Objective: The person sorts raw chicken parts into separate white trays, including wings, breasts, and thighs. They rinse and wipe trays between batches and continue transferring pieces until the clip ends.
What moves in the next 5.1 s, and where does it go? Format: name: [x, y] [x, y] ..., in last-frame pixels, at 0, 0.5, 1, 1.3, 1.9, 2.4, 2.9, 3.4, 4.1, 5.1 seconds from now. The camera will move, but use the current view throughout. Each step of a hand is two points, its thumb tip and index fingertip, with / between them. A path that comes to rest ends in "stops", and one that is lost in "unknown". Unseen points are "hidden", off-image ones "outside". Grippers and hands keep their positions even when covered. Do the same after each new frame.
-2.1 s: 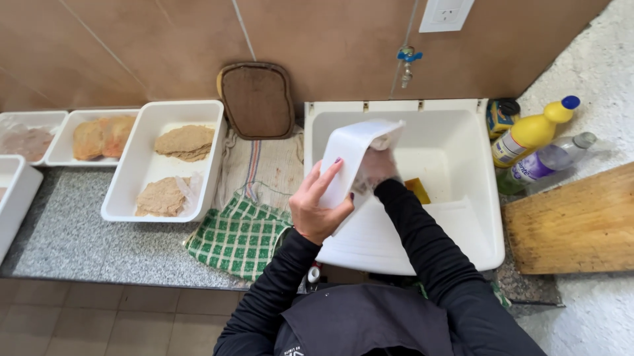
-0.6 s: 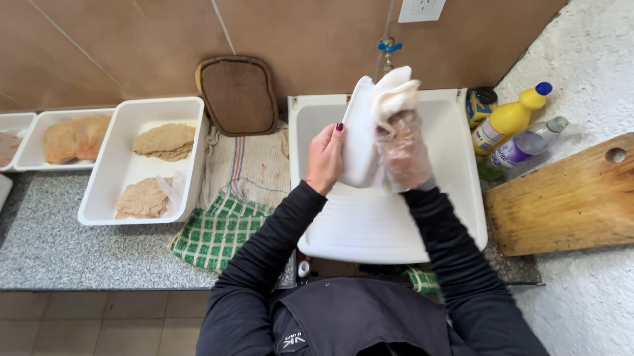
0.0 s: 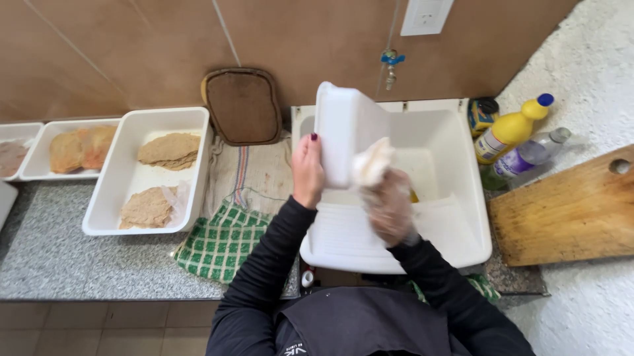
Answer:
white plastic tray: [349, 133] [350, 161] [397, 167] [376, 133] [351, 171] [362, 157] [362, 165] [331, 155] [238, 171] [153, 197]
white cloth with stripes: [373, 163] [375, 85] [374, 170] [374, 206] [376, 167] [353, 199] [346, 153] [346, 166] [309, 163] [348, 200]
left hand: [310, 137]/[326, 143] [317, 178]/[324, 196] [377, 226]/[364, 231] [357, 182]/[346, 189] [327, 177]/[313, 169] [321, 159]/[299, 137] [334, 179]/[305, 141] [308, 183]/[272, 136] [221, 191]/[182, 157] [119, 236]/[88, 214]
right hand: [382, 184]/[369, 168] [389, 98]/[391, 96] [412, 132]/[408, 123] [418, 131]/[413, 123] [378, 197]/[383, 173] [351, 204]/[358, 191] [349, 160]/[353, 143] [347, 172]/[341, 168] [329, 151]/[320, 143] [351, 174]/[354, 166]

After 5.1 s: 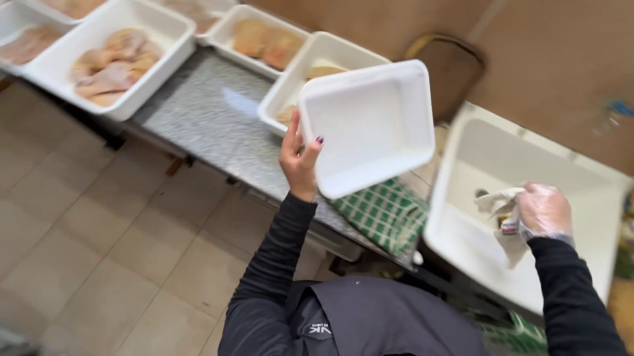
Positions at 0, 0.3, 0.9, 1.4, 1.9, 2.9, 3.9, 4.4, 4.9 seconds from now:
white plastic tray: [367, 127] [285, 168] [220, 143] [234, 121] [247, 133] [252, 132] [248, 127] stops
white cloth with stripes: [505, 218] [419, 184] [383, 193] stops
raw chicken breast, pinkish: [281, 48] [281, 48] [281, 48] [281, 48] [281, 48] [302, 61] [227, 64] [272, 127] [264, 133]
left hand: [319, 146]/[294, 111] [220, 193]/[213, 167] [158, 148]/[159, 139] [191, 102]/[193, 101] [208, 115]/[212, 93] [211, 126]/[212, 103] [206, 120]/[217, 99] stops
right hand: [523, 196]/[521, 189] [446, 164]/[442, 159] [313, 150]/[325, 120] [260, 88]/[287, 46] [278, 77]/[280, 67] [308, 79]/[302, 61] [245, 78]/[245, 62] [267, 148]/[264, 138] [265, 153]/[268, 131]

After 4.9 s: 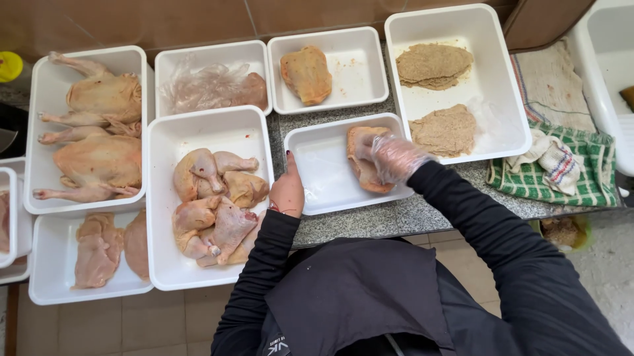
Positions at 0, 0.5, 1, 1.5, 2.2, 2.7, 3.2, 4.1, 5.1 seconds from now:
raw chicken breast, yellowish: [306, 74] [306, 74] [306, 74] [306, 74] [306, 74] [303, 74] [306, 76] [333, 61] [310, 179]
left hand: [293, 179]/[287, 152] [293, 179]/[287, 151] [293, 181]/[286, 152] [366, 149]/[348, 140] [373, 158]/[374, 159] [303, 193]/[285, 170] [295, 189]/[287, 169] [303, 189]/[287, 168] [297, 196]/[284, 178]
right hand: [377, 176]/[365, 152] [366, 159]/[363, 150] [364, 107]/[368, 103] [356, 68]/[352, 78] [353, 64]/[371, 53] [296, 70]/[322, 52] [297, 72]/[308, 65] [343, 79]/[352, 34] [316, 159]/[320, 149]

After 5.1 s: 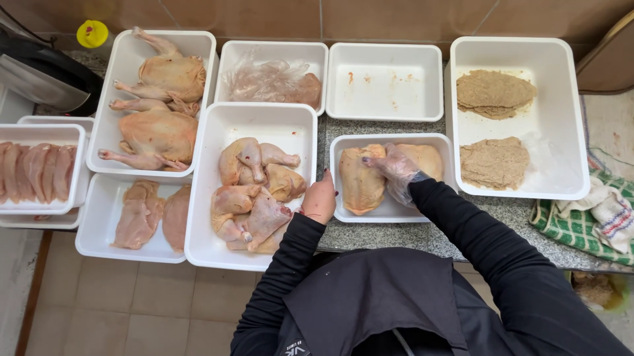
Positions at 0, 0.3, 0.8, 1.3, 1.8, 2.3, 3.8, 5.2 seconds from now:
white plastic tray: [392, 178] [392, 176] [399, 171] [402, 163] [445, 174] stops
raw chicken breast, yellowish: [362, 179] [358, 179] [383, 168] [383, 168] [383, 168] [383, 168] hidden hidden
white plastic tray with stains: [384, 82] [384, 82] [384, 82] [387, 68] [445, 105] [604, 160] outside outside
left hand: [336, 194]/[325, 173] [336, 192]/[325, 172] [339, 188]/[328, 170] [337, 193]/[323, 176] [314, 142]/[346, 138] [501, 149]/[484, 135] outside outside
right hand: [365, 161]/[368, 151] [357, 168]/[378, 155] [387, 131]/[392, 132] [395, 96]/[397, 103] [465, 152]/[468, 157] outside outside outside

